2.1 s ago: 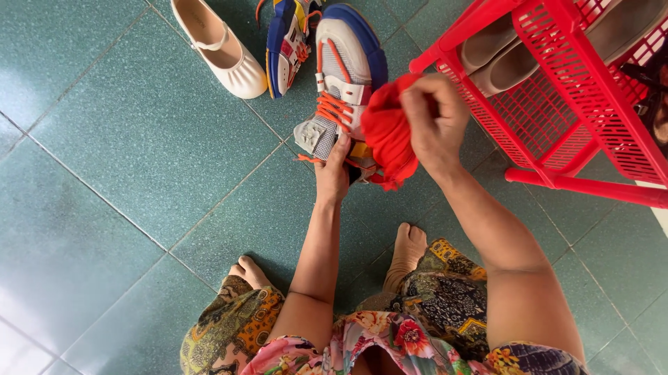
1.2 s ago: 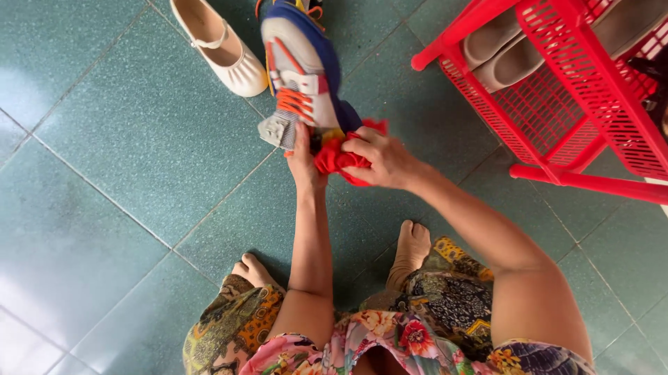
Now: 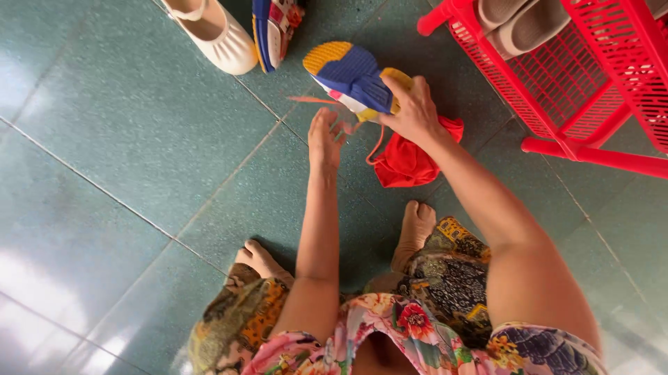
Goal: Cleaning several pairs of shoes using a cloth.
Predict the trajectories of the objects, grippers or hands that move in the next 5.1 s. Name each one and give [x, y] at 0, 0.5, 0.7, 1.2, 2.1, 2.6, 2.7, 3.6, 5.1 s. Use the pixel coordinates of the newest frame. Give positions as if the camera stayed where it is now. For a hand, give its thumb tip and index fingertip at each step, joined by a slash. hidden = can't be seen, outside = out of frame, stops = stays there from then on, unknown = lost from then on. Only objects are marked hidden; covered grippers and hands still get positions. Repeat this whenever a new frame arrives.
white and blue sneaker with orange laces: [358, 80] [371, 85] [384, 34] [378, 41] [334, 68] [321, 82] [327, 76] [345, 77] [353, 77]
left hand: [320, 113]/[326, 106] [300, 112]/[303, 101] [298, 109]/[301, 98] [293, 108]/[299, 97] [344, 117]/[324, 83] [330, 115]/[306, 96] [336, 113]/[299, 88] [344, 112]/[313, 86] [362, 126]/[323, 85]
right hand: [382, 116]/[388, 73] [392, 115]/[398, 77] [400, 83]/[421, 40] [399, 83]/[413, 48] [408, 73]/[380, 80] [365, 122]/[368, 64] [365, 118]/[368, 58] [374, 90]/[373, 54] [375, 94]/[374, 66]

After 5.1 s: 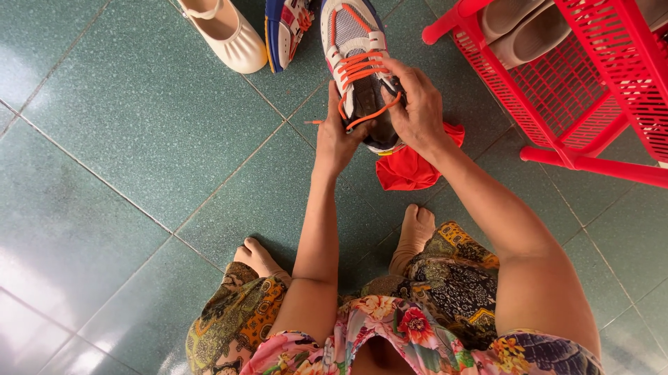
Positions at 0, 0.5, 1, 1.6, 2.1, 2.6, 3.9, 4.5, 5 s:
white and blue sneaker with orange laces: [361, 71] [362, 71] [357, 74] [313, 94] [335, 80] [372, 89] [386, 118] [382, 125] [369, 126]
left hand: [367, 121]/[329, 78] [363, 113]/[359, 97] [368, 119]/[361, 111] [326, 111]/[314, 111] [373, 123]/[366, 115] [295, 97]/[270, 71] [320, 107]/[323, 88] [321, 117]/[316, 78] [302, 106]/[299, 83]
right hand: [383, 89]/[384, 60] [384, 90]/[384, 59] [383, 88]/[383, 62] [358, 116]/[358, 114] [381, 79]/[355, 85] [388, 113]/[371, 93] [382, 117]/[364, 106] [368, 130]/[352, 120] [367, 138]/[350, 126]

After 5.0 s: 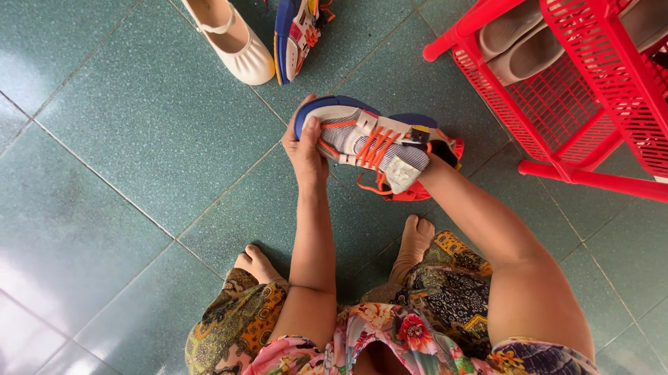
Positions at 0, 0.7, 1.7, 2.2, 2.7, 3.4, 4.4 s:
white and blue sneaker with orange laces: [376, 142] [341, 115] [346, 108] [351, 108] [351, 109] [356, 96] [356, 102]
red cloth: [413, 187] [413, 187] [413, 187] [424, 177] [424, 187] [374, 151] [391, 111]
left hand: [313, 120]/[311, 98] [279, 103]/[277, 86] [308, 116]/[302, 110] [346, 114]/[350, 108] [341, 112]/[347, 101] [345, 128]/[360, 110] [362, 135]/[374, 120]
right hand: [373, 153]/[356, 141] [384, 114]/[371, 113] [382, 126]/[378, 123] [412, 179]/[406, 150] [426, 159]/[417, 152] [370, 147]/[373, 127] [385, 116]/[392, 92]

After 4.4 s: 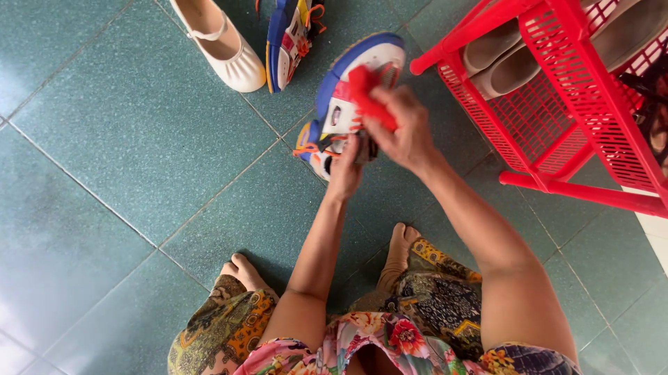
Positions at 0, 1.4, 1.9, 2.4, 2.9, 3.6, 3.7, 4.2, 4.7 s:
white and blue sneaker with orange laces: [344, 104] [355, 98] [376, 109] [493, 115] [541, 134] [540, 103] [547, 112] stops
white and blue sneaker with orange laces: [289, 42] [289, 42] [289, 42] [289, 42] [289, 42] [289, 42] [289, 42] [289, 42] [306, 1]
red cloth: [369, 99] [407, 135] [407, 135] [407, 135] [407, 135] [407, 135] [407, 135] [374, 144] [377, 134]
left hand: [350, 136]/[362, 123] [314, 114]/[333, 102] [338, 122]/[356, 109] [404, 148]/[422, 143] [319, 118]/[332, 108] [307, 114]/[318, 105] [304, 115]/[314, 108] [284, 121]/[290, 114] [286, 121]/[293, 114]
right hand: [370, 116]/[377, 92] [365, 165]/[364, 115] [373, 167]/[380, 110] [498, 145]/[492, 124] [576, 128]/[559, 113] [519, 109]/[520, 123] [479, 109]/[488, 126] [358, 123]/[360, 115] [284, 71]/[280, 31]

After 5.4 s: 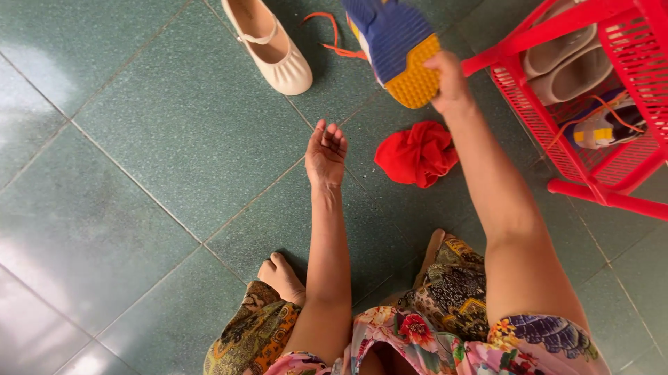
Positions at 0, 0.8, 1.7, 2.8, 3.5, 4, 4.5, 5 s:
white and blue sneaker with orange laces: [395, 47] [409, 120] [349, 134] [394, 125] [393, 110] [392, 109] [380, 111] [369, 113]
left hand: [317, 130]/[324, 122] [379, 155]/[348, 103] [328, 141]/[362, 115] [364, 128]/[378, 120] [406, 131]/[426, 126] [358, 127]/[369, 122] [359, 128]/[374, 116] [352, 130]/[362, 117]
right hand: [429, 64]/[420, 56] [450, 98]/[433, 98] [430, 122]/[419, 110] [420, 131]/[416, 107] [406, 134]/[412, 125] [383, 149]/[382, 143] [385, 147]/[395, 136] [395, 133]/[404, 122]

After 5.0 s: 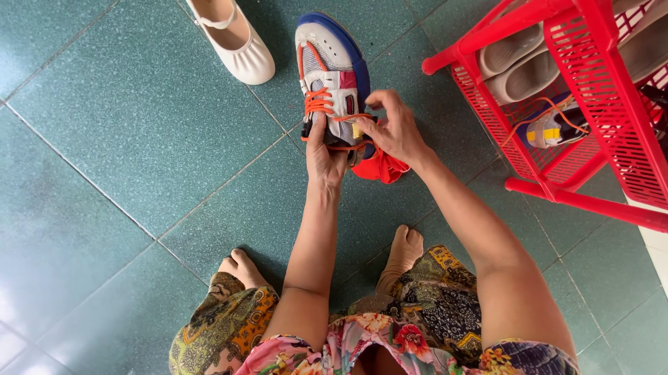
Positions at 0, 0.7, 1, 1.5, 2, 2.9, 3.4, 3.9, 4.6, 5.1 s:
white and blue sneaker with orange laces: [334, 92] [376, 100] [379, 98] [357, 106] [356, 107] [310, 101] [339, 107] [345, 104] [327, 97] [332, 109]
red cloth: [382, 166] [382, 166] [382, 166] [382, 166] [382, 166] [339, 122] [369, 125] [380, 98] [376, 132] [415, 105]
left hand: [317, 115]/[327, 103] [353, 128]/[361, 117] [356, 137]/[360, 119] [343, 141]/[354, 118] [320, 129]/[343, 115] [291, 125]/[313, 108] [314, 126]/[347, 115] [307, 127]/[337, 115] [282, 132]/[307, 108] [293, 128]/[324, 109]
right hand: [360, 118]/[369, 108] [412, 79]/[402, 79] [414, 74]/[399, 76] [397, 85]/[375, 82] [393, 89]/[374, 83] [357, 125]/[353, 98] [353, 126]/[360, 104] [364, 104]/[371, 84] [311, 160]/[314, 131] [335, 131]/[348, 99]

